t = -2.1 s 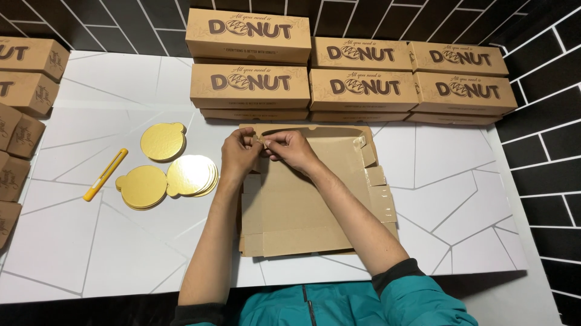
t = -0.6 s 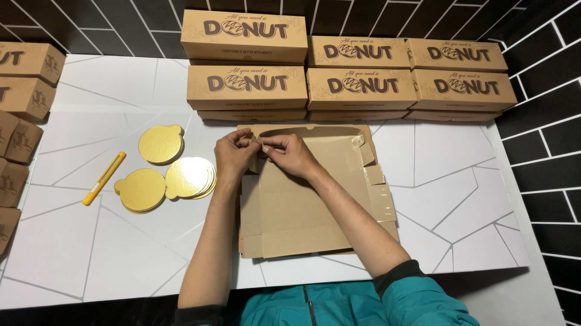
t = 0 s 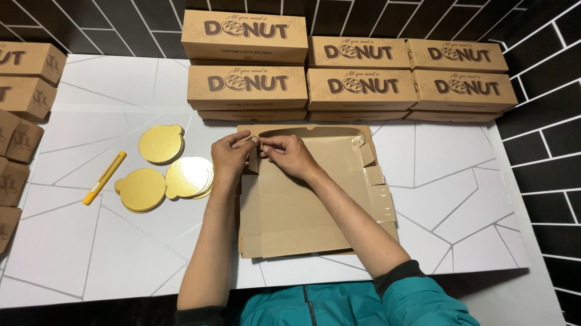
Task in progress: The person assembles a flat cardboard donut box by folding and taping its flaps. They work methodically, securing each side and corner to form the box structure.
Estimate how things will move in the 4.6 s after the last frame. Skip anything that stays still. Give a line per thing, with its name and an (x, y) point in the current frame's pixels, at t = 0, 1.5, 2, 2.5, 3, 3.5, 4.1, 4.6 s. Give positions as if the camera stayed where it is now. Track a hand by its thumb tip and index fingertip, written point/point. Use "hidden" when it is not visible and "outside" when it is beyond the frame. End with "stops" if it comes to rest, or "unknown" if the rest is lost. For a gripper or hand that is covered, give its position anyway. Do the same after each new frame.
right hand: (264, 149)/(258, 138) (258, 143)/(259, 145) (256, 143)/(259, 148) (261, 142)/(260, 142) (258, 145)/(260, 144) (256, 146)/(259, 147) (261, 148)/(260, 142) (254, 136)/(259, 140)

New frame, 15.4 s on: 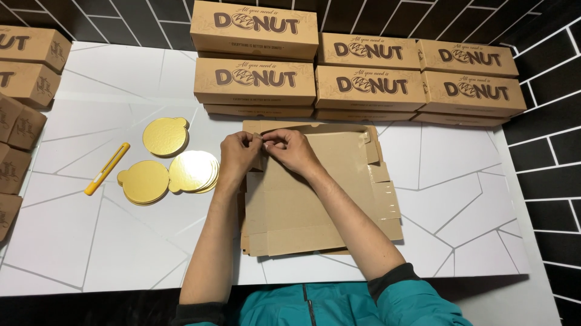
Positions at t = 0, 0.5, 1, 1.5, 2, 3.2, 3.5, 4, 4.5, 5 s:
left hand: (257, 137)/(260, 144) (258, 140)/(260, 144) (258, 145)/(261, 145) (258, 147)/(263, 147) (268, 142)/(259, 142) (263, 142)/(262, 137) (264, 145)/(259, 135) (263, 145)/(260, 136) (264, 142)/(263, 132) (264, 148)/(264, 134)

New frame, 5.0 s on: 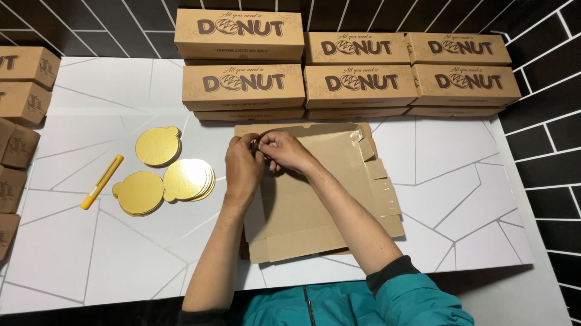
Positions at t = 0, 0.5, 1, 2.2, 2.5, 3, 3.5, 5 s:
left hand: (257, 152)/(255, 138) (257, 153)/(255, 139) (259, 150)/(252, 137) (260, 155)/(254, 143) (261, 155)/(253, 144) (249, 172)/(240, 163) (251, 161)/(244, 154) (254, 153)/(250, 141)
right hand: (258, 148)/(258, 149) (258, 149)/(260, 149) (262, 150)/(259, 145) (269, 162)/(255, 155) (271, 163)/(254, 154) (275, 163)/(265, 149) (281, 168)/(274, 153) (261, 149)/(257, 147)

